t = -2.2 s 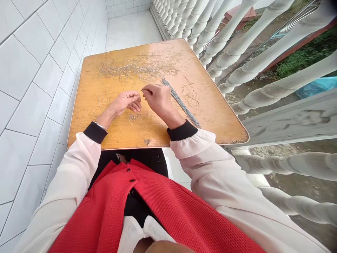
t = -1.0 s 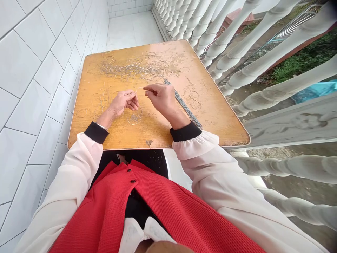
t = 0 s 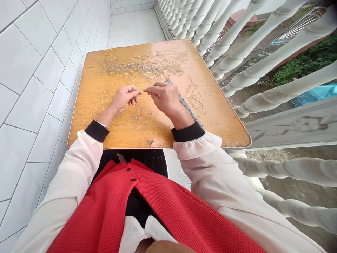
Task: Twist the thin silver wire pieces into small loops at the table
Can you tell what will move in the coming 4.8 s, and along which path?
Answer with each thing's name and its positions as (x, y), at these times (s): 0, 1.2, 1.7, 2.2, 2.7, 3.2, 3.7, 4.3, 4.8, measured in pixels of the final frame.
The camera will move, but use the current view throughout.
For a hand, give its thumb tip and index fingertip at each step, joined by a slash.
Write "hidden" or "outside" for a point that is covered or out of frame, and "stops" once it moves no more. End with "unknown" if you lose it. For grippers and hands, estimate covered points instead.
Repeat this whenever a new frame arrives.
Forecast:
thin silver wire piece: (143, 92) (144, 94) (143, 95) (144, 95) (144, 97) (145, 98) (148, 100) (146, 97) (144, 95)
left hand: (142, 89)/(139, 95) (142, 96)/(140, 96) (142, 98)/(141, 99) (141, 99)/(143, 103) (142, 102)/(144, 105) (143, 106)/(146, 108) (147, 108)/(147, 112) (145, 101)/(147, 103) (143, 96)/(143, 99)
right hand: (147, 91)/(141, 94) (145, 93)/(142, 97) (144, 93)/(141, 97) (147, 90)/(144, 95) (145, 92)/(144, 98) (145, 90)/(145, 96) (148, 87)/(146, 91) (146, 90)/(144, 96) (151, 87)/(145, 82)

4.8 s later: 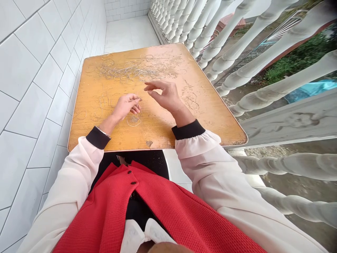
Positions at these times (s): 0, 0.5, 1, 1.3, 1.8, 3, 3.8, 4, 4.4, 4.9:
thin silver wire piece: (142, 98) (144, 96) (141, 96) (142, 94) (143, 94) (144, 97) (130, 103) (130, 103) (129, 104) (131, 102)
left hand: (140, 99)/(140, 102) (142, 98)/(142, 103) (143, 91)/(142, 99) (141, 91)/(141, 99) (140, 91)/(141, 98) (144, 95)/(144, 100) (131, 87)/(134, 90) (129, 86)/(132, 88) (130, 84)/(132, 90) (131, 85)/(132, 92)
right hand: (148, 90)/(142, 85) (143, 89)/(141, 92) (142, 92)/(139, 97) (143, 92)/(140, 94) (146, 88)/(142, 92) (144, 89)/(141, 92) (129, 107)/(131, 109) (128, 109)/(129, 109) (130, 110)/(129, 111) (132, 105)/(132, 108)

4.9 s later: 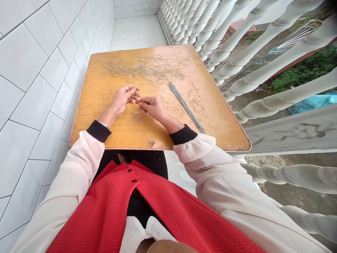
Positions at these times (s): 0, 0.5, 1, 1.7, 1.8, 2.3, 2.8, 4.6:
left hand: (138, 83)/(137, 90) (135, 80)/(136, 88) (132, 81)/(134, 86) (131, 80)/(133, 85) (132, 79)/(133, 86) (131, 86)/(134, 89) (137, 86)/(138, 90) (136, 97)/(138, 100)

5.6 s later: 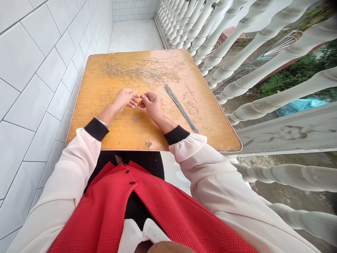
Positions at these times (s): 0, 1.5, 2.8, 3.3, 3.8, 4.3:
thin silver wire piece: (139, 98) (137, 97) (144, 100) (145, 102) (134, 100) (136, 97)
left hand: (137, 91)/(138, 98) (137, 95)/(135, 100) (139, 110)/(141, 105) (141, 108)/(139, 110) (132, 88)/(131, 92) (132, 82)/(134, 84)
right hand: (140, 95)/(140, 100) (136, 95)/(139, 102) (150, 91)/(148, 96) (150, 92)/(147, 96) (138, 104)/(136, 107) (137, 102)/(137, 105)

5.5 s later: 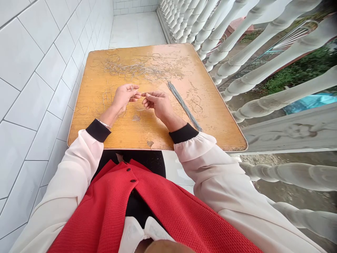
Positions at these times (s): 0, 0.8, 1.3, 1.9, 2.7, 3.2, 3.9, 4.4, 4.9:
left hand: (137, 90)/(138, 88) (138, 97)/(140, 92) (136, 94)/(138, 87) (133, 91)/(133, 88) (137, 89)/(134, 93) (137, 88)/(134, 92) (132, 81)/(129, 89) (132, 85)/(132, 90) (134, 83)/(132, 91)
right hand: (141, 92)/(143, 98) (138, 95)/(142, 102) (141, 97)/(141, 100) (136, 107)/(137, 104) (135, 107)/(135, 103) (136, 108)/(135, 102) (139, 100)/(140, 102) (138, 100)/(140, 103) (138, 100)/(139, 105)

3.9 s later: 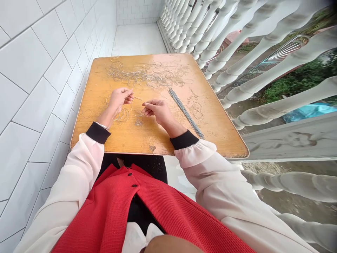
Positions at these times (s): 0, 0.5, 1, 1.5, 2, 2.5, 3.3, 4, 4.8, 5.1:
thin silver wire piece: (139, 100) (139, 102) (139, 105) (140, 106) (139, 106) (146, 102) (149, 104) (150, 102) stops
left hand: (135, 88)/(133, 95) (135, 91)/(135, 96) (137, 90)/(135, 96) (139, 96)/(140, 100) (138, 93)/(138, 99) (141, 104)/(141, 105) (148, 108)/(146, 109) (148, 106)/(147, 107) stops
right hand: (142, 105)/(143, 108) (141, 106)/(143, 108) (141, 106)/(142, 110) (141, 106)/(141, 111) (139, 106)/(141, 112) (148, 96)/(149, 93) (153, 94)/(153, 98) (155, 93)/(150, 98) (149, 92)/(146, 95) (150, 95)/(149, 101)

